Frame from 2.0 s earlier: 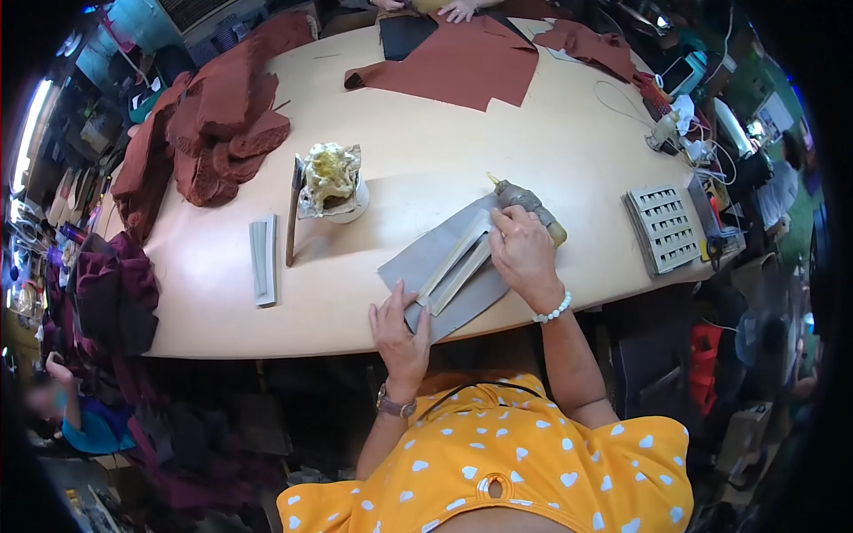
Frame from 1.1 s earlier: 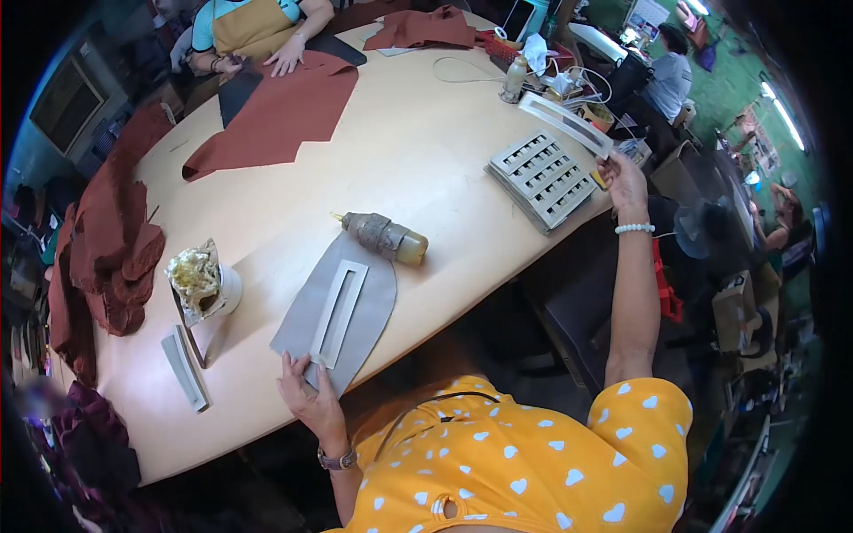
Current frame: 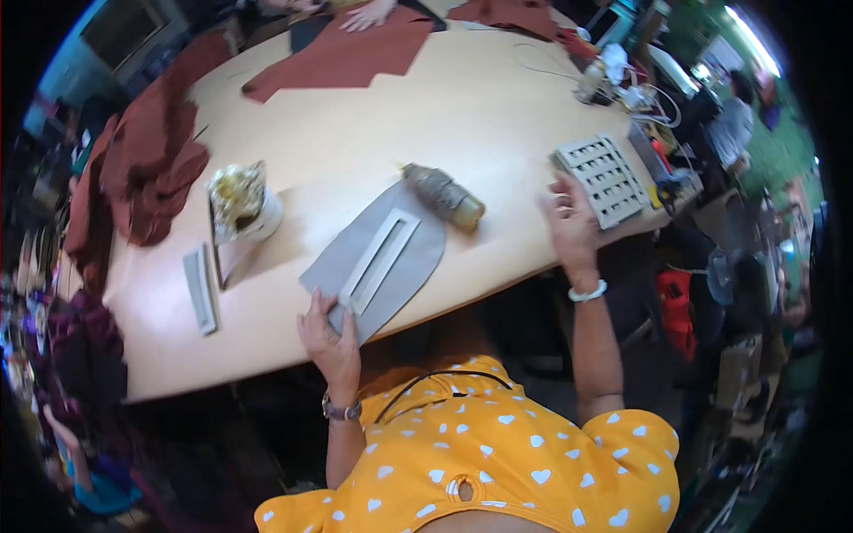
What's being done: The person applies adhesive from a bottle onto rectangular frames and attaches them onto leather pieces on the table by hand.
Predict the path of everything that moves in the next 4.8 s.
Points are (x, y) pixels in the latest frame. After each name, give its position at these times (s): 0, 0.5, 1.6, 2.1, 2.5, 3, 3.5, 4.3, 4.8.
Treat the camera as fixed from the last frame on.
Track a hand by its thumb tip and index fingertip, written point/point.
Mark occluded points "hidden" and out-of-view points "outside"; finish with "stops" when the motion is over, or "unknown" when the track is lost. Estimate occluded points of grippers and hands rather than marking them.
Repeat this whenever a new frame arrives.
glue squeeze bottle: (443, 196) (467, 204) (445, 214) (448, 212) (423, 245) (399, 287) (473, 220) (413, 302) (457, 191)
right hand: (538, 199)/(557, 175) (506, 198)/(501, 185) (461, 226)/(480, 185) (464, 216)/(482, 183) (444, 248)/(459, 214) (423, 281)/(432, 249) (495, 220)/(507, 201) (435, 302)/(446, 273) (481, 203)/(491, 191)

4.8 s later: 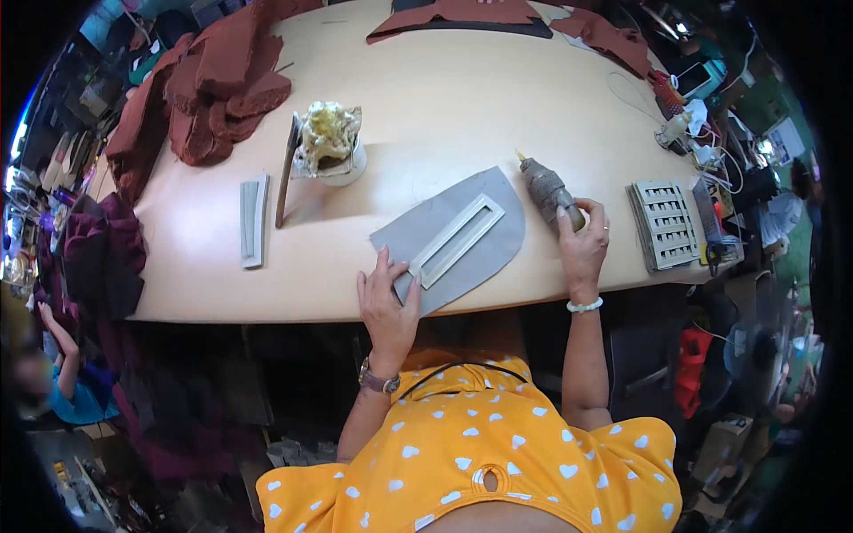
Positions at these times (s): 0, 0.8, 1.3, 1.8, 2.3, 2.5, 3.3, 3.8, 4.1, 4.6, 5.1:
glue squeeze bottle: (549, 195) (560, 198) (560, 198) (560, 198) (560, 198) (560, 198) (579, 195) (553, 211) (542, 211) (539, 208) (506, 243)
gray rectangular slotted frame: (456, 241) (460, 239) (673, 182) (678, 224) (672, 226) (674, 224) hidden hidden hidden hidden hidden
right hand: (566, 213)/(578, 204) (505, 200)/(504, 193) (709, 219)/(706, 212) (688, 262)/(694, 254) (689, 264)/(692, 258) (689, 273)/(696, 267) (607, 224)/(601, 205) (574, 219)/(589, 203) (560, 217)/(579, 199) (554, 217)/(577, 194) (520, 253)/(544, 224)

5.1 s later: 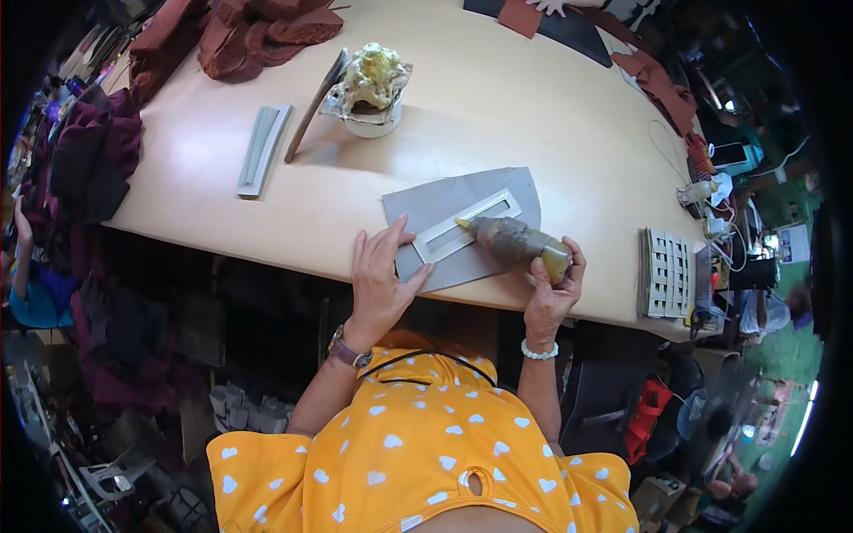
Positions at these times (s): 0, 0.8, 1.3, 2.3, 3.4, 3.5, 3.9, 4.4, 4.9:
glue squeeze bottle: (520, 245) (573, 244) (553, 251) (569, 197) (565, 204) stops
gray rectangular slotted frame: (460, 228) (460, 228) (460, 228) (460, 228) (559, 212) (626, 216) (661, 275) (657, 277) (666, 275)
right hand: (533, 259)/(564, 239) (595, 256)/(608, 251) (574, 262)/(592, 255) (584, 220)/(593, 213) (615, 228)/(609, 220) (653, 267)/(654, 258) (663, 318)/(669, 314) (659, 318)/(665, 316) (567, 231)/(600, 221)

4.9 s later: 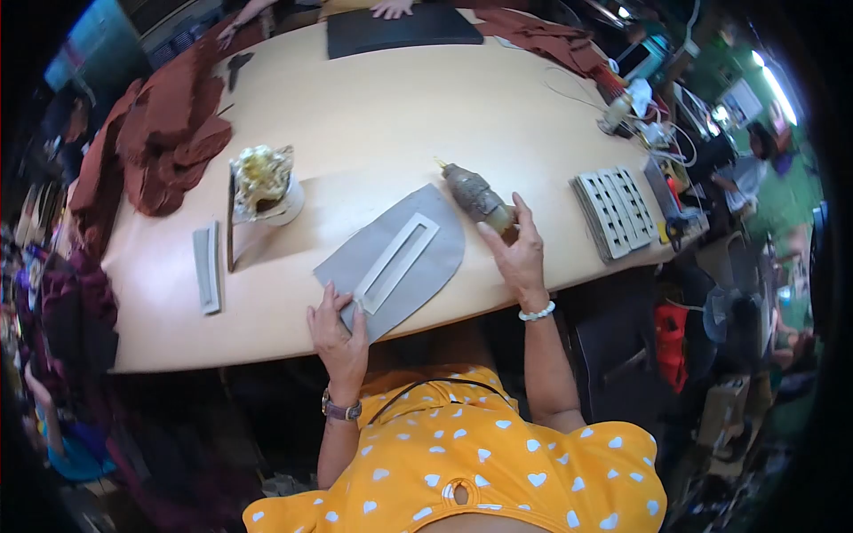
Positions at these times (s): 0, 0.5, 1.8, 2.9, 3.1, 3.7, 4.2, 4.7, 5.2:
glue squeeze bottle: (478, 201) (496, 219) (478, 218) (481, 215) (479, 216) (438, 267) (439, 274) (490, 243) (482, 264)
left hand: (359, 311)/(332, 283) (370, 315)/(329, 282) (369, 315)/(329, 281) (370, 315)/(330, 281) (370, 315)/(332, 282) (370, 316)/(318, 280) (369, 317)/(308, 279) (371, 316)/(344, 294) (370, 315)/(322, 278)
right hand: (483, 225)/(515, 198) (517, 224)/(528, 204) (493, 211)/(508, 204) (492, 213)/(510, 202) (491, 216)/(507, 203) (449, 273)/(469, 252) (468, 259)/(463, 249) (494, 261)/(524, 231) (495, 280)/(522, 249)

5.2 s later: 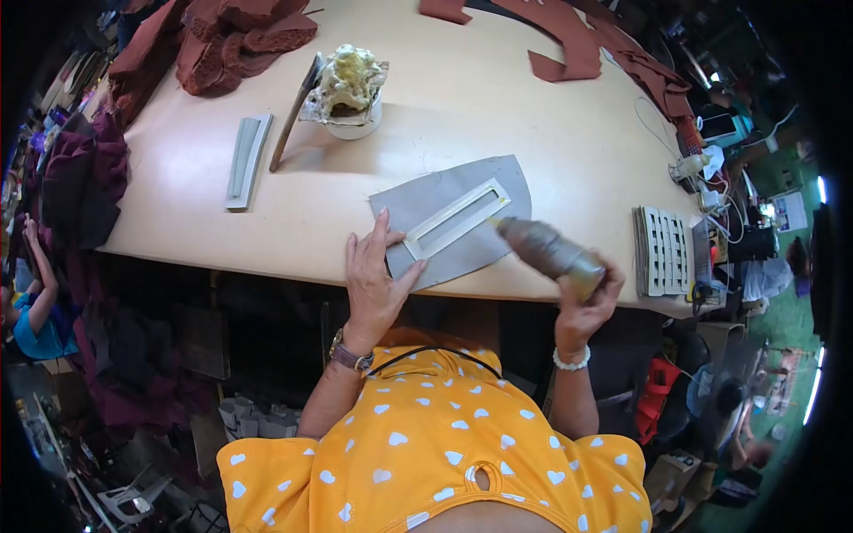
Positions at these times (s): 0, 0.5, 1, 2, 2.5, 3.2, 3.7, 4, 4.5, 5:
glue squeeze bottle: (550, 253) (563, 224) (550, 231) (519, 268) (558, 191) stops
gray rectangular slotted frame: (456, 220) (456, 220) (456, 220) (456, 220) (456, 220) (457, 219) (457, 220) (462, 222) (470, 217) (674, 218)
left hand: (418, 264)/(384, 209) (419, 264)/(387, 211) (418, 265)/(388, 211) (396, 250)/(388, 212) (407, 253)/(387, 209) stops
right hand: (562, 273)/(597, 254) (583, 237)/(597, 227) (572, 242)/(586, 230) (563, 268)/(549, 252) (584, 203)/(597, 201) (513, 189)/(511, 177) (519, 182)/(519, 164) (525, 175)/(522, 166) (532, 180)/(526, 161) (705, 213)/(705, 208)

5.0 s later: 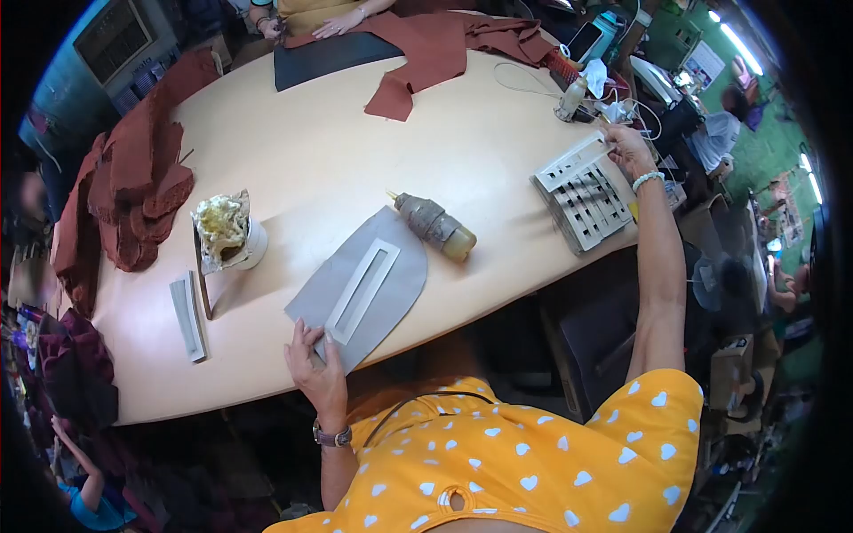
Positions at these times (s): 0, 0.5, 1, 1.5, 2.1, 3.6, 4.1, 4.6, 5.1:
glue squeeze bottle: (435, 227) (435, 227) (366, 223) (265, 243) (248, 238) (453, 225) (448, 235) (448, 236) (440, 234)
left hand: (327, 339)/(300, 319) (320, 338)/(298, 322) (264, 311)/(213, 293) (250, 248)/(191, 237) (248, 252)/(191, 241) (354, 345)/(304, 317) (347, 341)/(304, 312) stops
right hand: (605, 133)/(603, 129) (542, 152)/(544, 135) (373, 244)/(381, 202) (273, 236)/(271, 232) (264, 261)/(257, 209) (485, 216)/(489, 200) (482, 222)/(476, 214) (481, 227)/(473, 215) (461, 236)/(476, 207)

